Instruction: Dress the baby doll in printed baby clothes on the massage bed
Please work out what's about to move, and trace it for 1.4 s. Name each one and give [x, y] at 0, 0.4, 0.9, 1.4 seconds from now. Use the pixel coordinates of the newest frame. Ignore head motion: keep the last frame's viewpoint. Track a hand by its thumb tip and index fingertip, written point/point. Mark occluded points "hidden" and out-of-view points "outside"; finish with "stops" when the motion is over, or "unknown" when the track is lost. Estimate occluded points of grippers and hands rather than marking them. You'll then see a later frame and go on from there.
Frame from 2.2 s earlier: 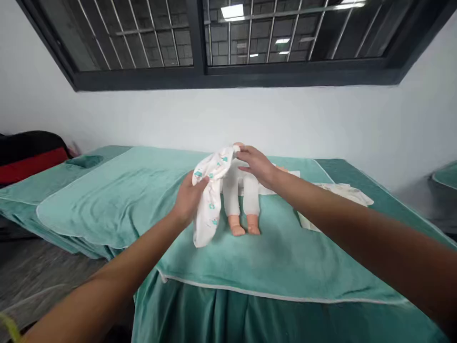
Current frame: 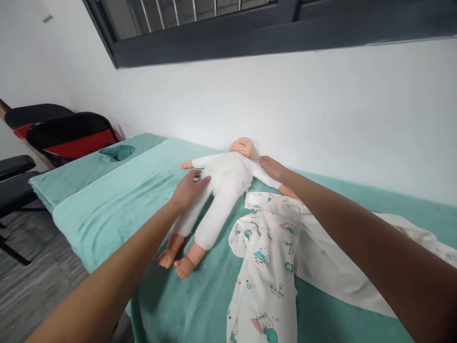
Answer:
white baby pants with teal print: [266, 276] [267, 306] outside hidden
white baby top with teal print: [332, 257] [369, 271] hidden hidden
left hand: [211, 176]/[207, 173] [277, 273]/[273, 267] [373, 307]/[404, 308] unknown
right hand: [263, 154]/[262, 164] [320, 211]/[331, 214] outside unknown

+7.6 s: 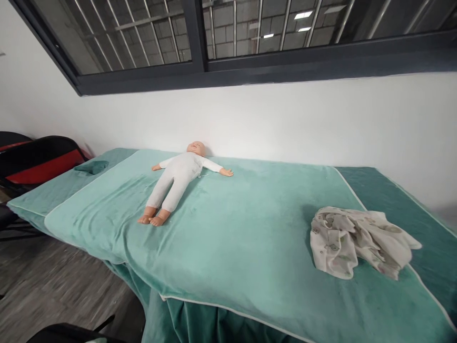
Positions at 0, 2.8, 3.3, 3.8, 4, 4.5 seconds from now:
cream printed baby wrap top: [382, 241] [382, 241] [382, 241] [382, 241] [390, 234] [318, 214]
cream printed baby pants: [334, 243] [334, 243] [334, 243] [334, 243] [333, 244] [288, 224]

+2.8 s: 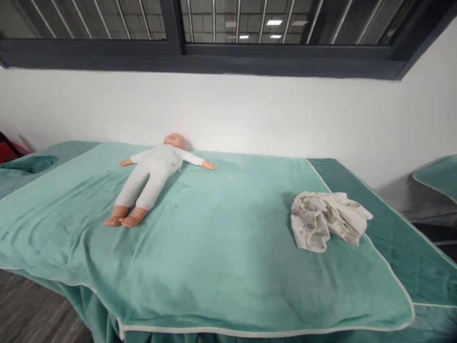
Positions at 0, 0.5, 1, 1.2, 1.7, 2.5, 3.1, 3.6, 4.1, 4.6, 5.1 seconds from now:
cream printed baby wrap top: [346, 216] [346, 216] [346, 216] [351, 211] [298, 199] [255, 189] [257, 192] [246, 193] [250, 195] [243, 196] [259, 172]
cream printed baby pants: [311, 222] [311, 222] [311, 222] [309, 225] [273, 209] [276, 200] [330, 221] [325, 219] stops

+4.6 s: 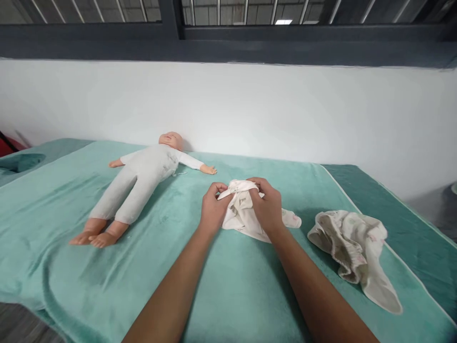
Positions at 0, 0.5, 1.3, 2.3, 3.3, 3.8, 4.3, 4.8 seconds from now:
cream printed baby wrap top: [246, 210] [280, 194] [241, 223] [240, 210] [246, 211] stops
left hand: [231, 194]/[226, 191] [200, 161]/[203, 157] [228, 203]/[227, 198] [226, 183]/[221, 179] [239, 218]/[239, 206] [236, 217]/[239, 208] [235, 215]/[238, 208] [232, 213]/[236, 209]
right hand: [254, 188]/[246, 184] [369, 139]/[336, 125] [235, 202]/[238, 191] [251, 186]/[257, 178] [306, 215]/[299, 205] [310, 209]/[311, 209] [293, 191]/[293, 186] [297, 192]/[302, 193]

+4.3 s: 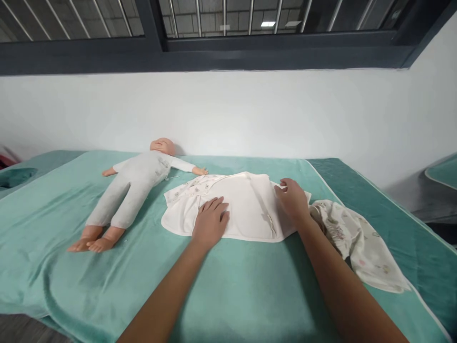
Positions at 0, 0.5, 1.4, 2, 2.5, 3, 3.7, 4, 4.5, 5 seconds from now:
left hand: [226, 212]/[229, 205] [223, 210]/[227, 206] [223, 212]/[228, 208] [223, 211]/[228, 208] [178, 204]/[171, 200] [191, 204]/[192, 204] [212, 216]/[218, 215] [181, 213]/[180, 204] [168, 199]/[178, 190] [160, 187]/[161, 184]
right hand: [278, 186]/[279, 181] [282, 187]/[287, 187] [276, 190]/[275, 180] [273, 190]/[273, 180] [257, 196]/[259, 185] unknown

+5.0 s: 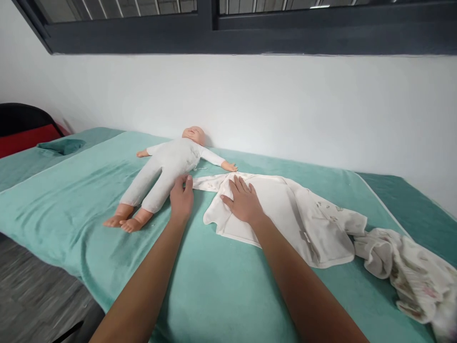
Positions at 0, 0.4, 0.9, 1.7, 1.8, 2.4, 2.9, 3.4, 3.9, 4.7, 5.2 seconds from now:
baby doll with white cloth body: [174, 158] [174, 158] [174, 158] [174, 158] [174, 158] [174, 158] [174, 158] [174, 158] [174, 158] [188, 162] [271, 195]
cream printed baby wrap top: [276, 215] [276, 214] [276, 213] [273, 213] [272, 214] [268, 211] stops
left hand: [189, 178]/[190, 175] [194, 186]/[200, 177] [224, 227]/[217, 238] [201, 206]/[203, 204] [199, 206]/[202, 204] [197, 208]/[202, 203] [228, 238]/[239, 229] [218, 233]/[226, 236] [171, 188]/[174, 177] [174, 160]/[183, 168] [261, 202]/[258, 198]
right hand: [223, 194]/[230, 180] [223, 192]/[230, 179] [227, 189]/[231, 179] [229, 192]/[233, 181] [228, 192]/[232, 181] [234, 190]/[232, 179] [252, 191]/[254, 182] [266, 189]/[272, 180] [245, 177]/[251, 168] [196, 137]/[215, 132] unknown

